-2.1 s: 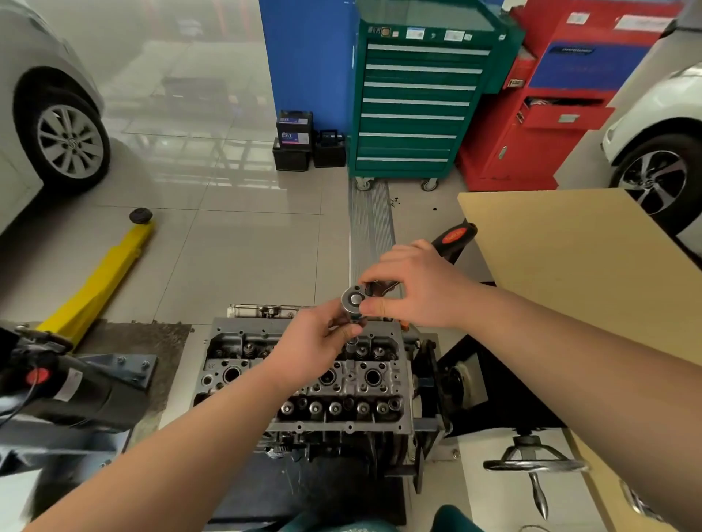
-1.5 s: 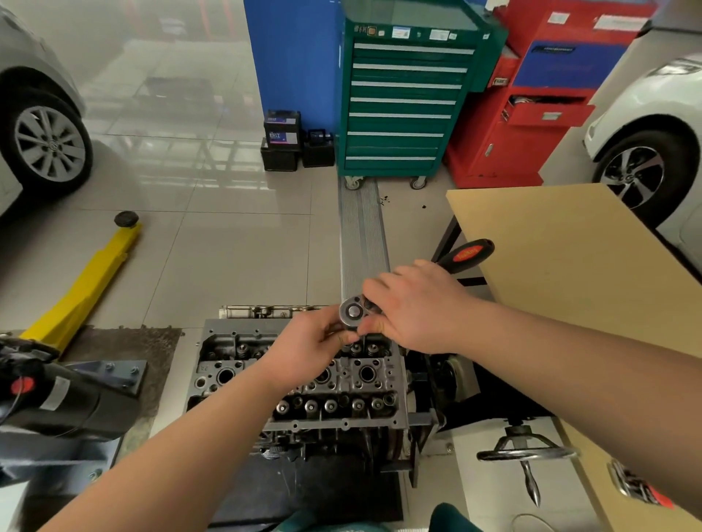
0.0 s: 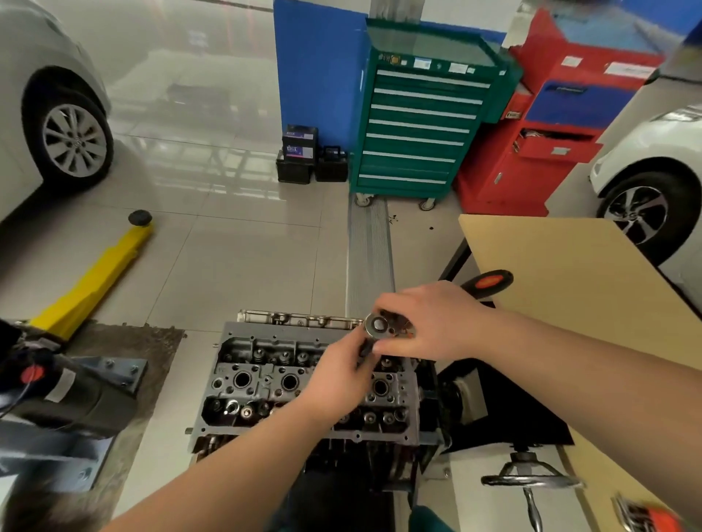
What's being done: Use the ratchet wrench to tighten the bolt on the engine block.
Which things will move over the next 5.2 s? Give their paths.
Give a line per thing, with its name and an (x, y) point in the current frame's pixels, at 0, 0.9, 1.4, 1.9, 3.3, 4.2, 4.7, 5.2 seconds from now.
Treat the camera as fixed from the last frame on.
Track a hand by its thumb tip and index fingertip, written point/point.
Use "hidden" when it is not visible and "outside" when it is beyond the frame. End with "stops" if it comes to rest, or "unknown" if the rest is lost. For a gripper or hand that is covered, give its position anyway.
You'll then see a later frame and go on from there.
ratchet wrench with black and red handle: (439, 304) (388, 292) (368, 273) (381, 289) (380, 284) (397, 324) (400, 339) (396, 310)
left hand: (377, 353)/(391, 329) (325, 339)/(322, 340) (323, 339)/(321, 336) (320, 339)/(317, 342) (299, 273)/(331, 292) (319, 258)/(333, 298) (328, 262)/(338, 296) (329, 293)/(335, 310)
right hand: (370, 347)/(379, 320) (314, 324)/(324, 304) (316, 321)/(316, 301) (312, 331)/(314, 305) (410, 271)/(419, 265) (430, 325)/(454, 335) (435, 351)/(461, 358) (435, 317)/(425, 311)

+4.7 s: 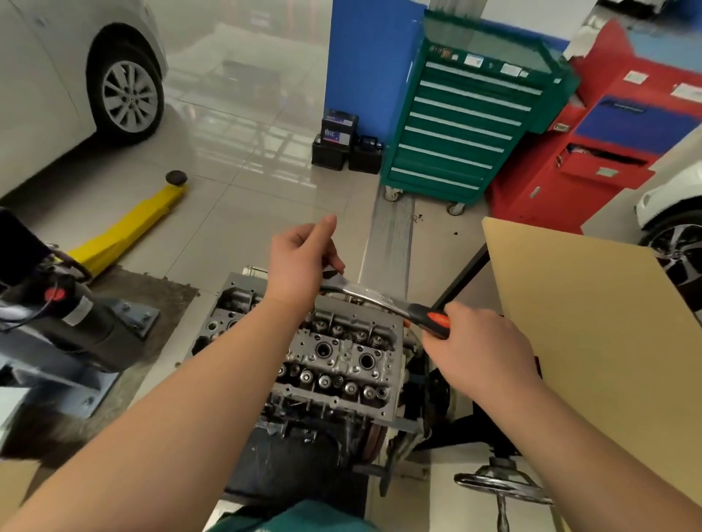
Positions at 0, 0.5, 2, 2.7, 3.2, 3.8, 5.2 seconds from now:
ratchet wrench with black and red handle: (389, 304) (392, 279) (326, 259) (335, 259) (335, 256) (320, 241) (331, 276)
left hand: (331, 216)/(335, 251) (327, 247)/(332, 268) (254, 237)/(268, 253) (261, 248)/(274, 259) (259, 243)/(276, 254) (258, 260)/(278, 275) (240, 204)/(262, 232)
right hand: (424, 324)/(447, 334) (430, 294)/(421, 285) (377, 272)/(356, 259) (384, 262)/(363, 254) (381, 262)/(362, 254) (354, 220)/(337, 221) (344, 285)/(385, 302)

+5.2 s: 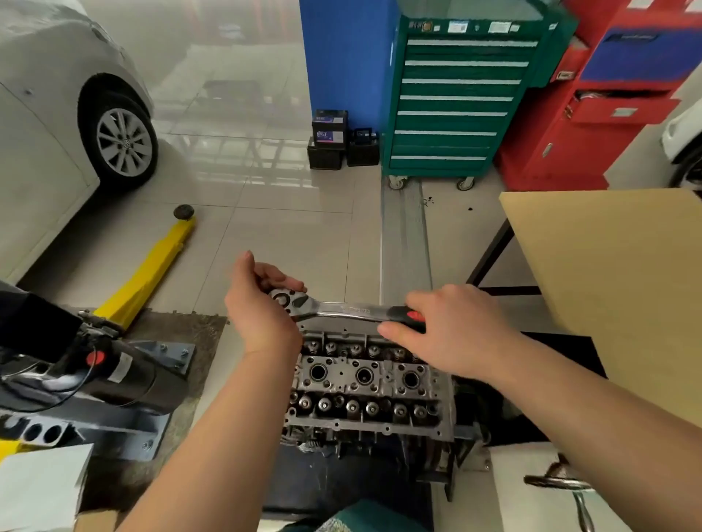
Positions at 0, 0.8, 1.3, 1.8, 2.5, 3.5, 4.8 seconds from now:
ratchet wrench with black and red handle: (360, 313) (359, 336) (354, 359) (348, 311) (290, 295) (282, 286) (310, 312)
left hand: (251, 255)/(280, 279) (273, 247)/(291, 273) (282, 250)/(289, 277) (275, 281)/(319, 303) (217, 267)/(250, 293) (227, 252)/(249, 282) (220, 245)/(234, 271)
right hand: (376, 322)/(422, 328) (382, 356)/(401, 376) (367, 404)/(377, 405) (319, 321)/(318, 315) (265, 301)/(266, 297) (254, 294)/(270, 285) (310, 339)/(326, 355)

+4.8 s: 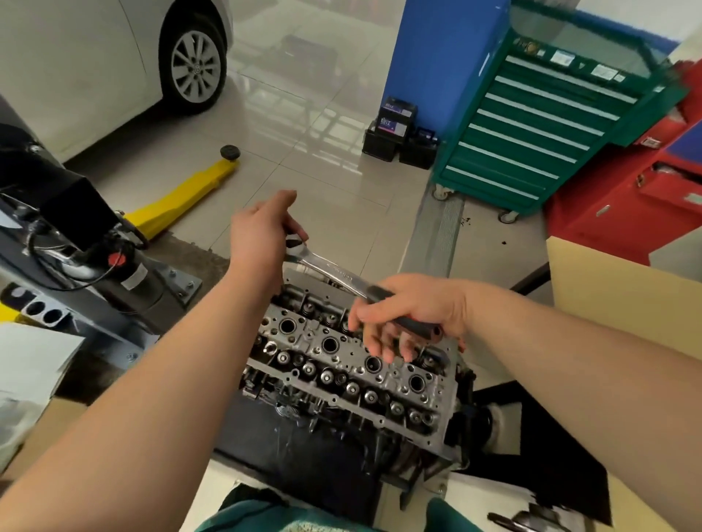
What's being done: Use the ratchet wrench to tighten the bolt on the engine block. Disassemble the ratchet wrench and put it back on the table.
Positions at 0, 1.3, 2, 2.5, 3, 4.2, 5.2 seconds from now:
ratchet wrench with black and red handle: (356, 285) (306, 329) (299, 326) (250, 326) (238, 316) (327, 262) outside
left hand: (291, 190)/(294, 220) (312, 219)/(295, 233) (271, 197)/(296, 236) (295, 201)/(290, 243) (301, 210)/(289, 242) (276, 262)/(288, 269) (532, 421)/(495, 442)
right hand: (352, 310)/(357, 331) (282, 358)/(297, 371) (279, 357)/(301, 375) (223, 358)/(250, 381) (217, 351)/(237, 378) (258, 253)/(270, 246) outside/(644, 473)

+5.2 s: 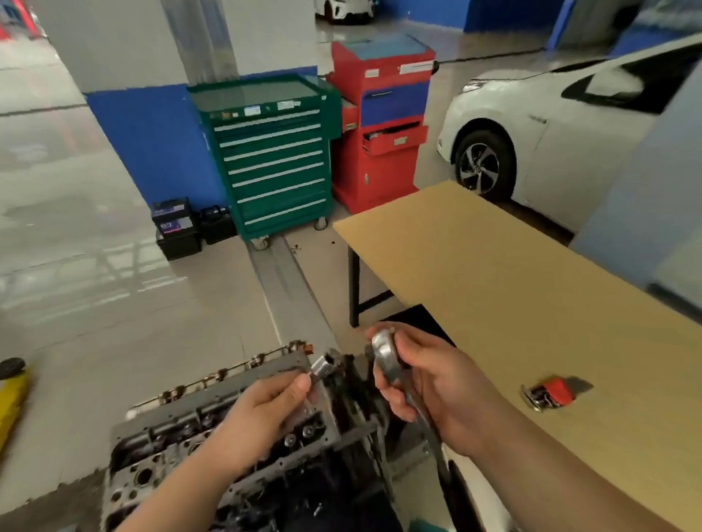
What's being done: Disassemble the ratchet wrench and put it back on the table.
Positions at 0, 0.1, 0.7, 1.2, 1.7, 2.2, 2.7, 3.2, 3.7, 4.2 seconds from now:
ratchet wrench with black and red handle: (426, 428) (513, 433) (617, 480) (623, 468) (694, 478) stops
chrome extension bar with black socket bit: (302, 386) (333, 403) (525, 430) (549, 423) (580, 420) (600, 437) (607, 464) (638, 478) (636, 452) (611, 452)
left hand: (307, 370)/(313, 401) (337, 357)/(354, 386) (513, 397)/(521, 400) (541, 401)/(538, 404) (590, 417)/(576, 419) (599, 432)/(596, 434) (595, 467)/(589, 460) (600, 462)/(599, 455) (596, 427)/(601, 404) (540, 472)/(529, 450)
right hand: (387, 341)/(362, 344) (462, 346)/(443, 339) (599, 474)/(565, 435) (597, 456)/(569, 408) (592, 421)/(567, 431) (612, 433)/(586, 444) (605, 464)/(598, 472) (656, 476)/(621, 463) (656, 460)/(649, 464) (616, 461)/(621, 469)

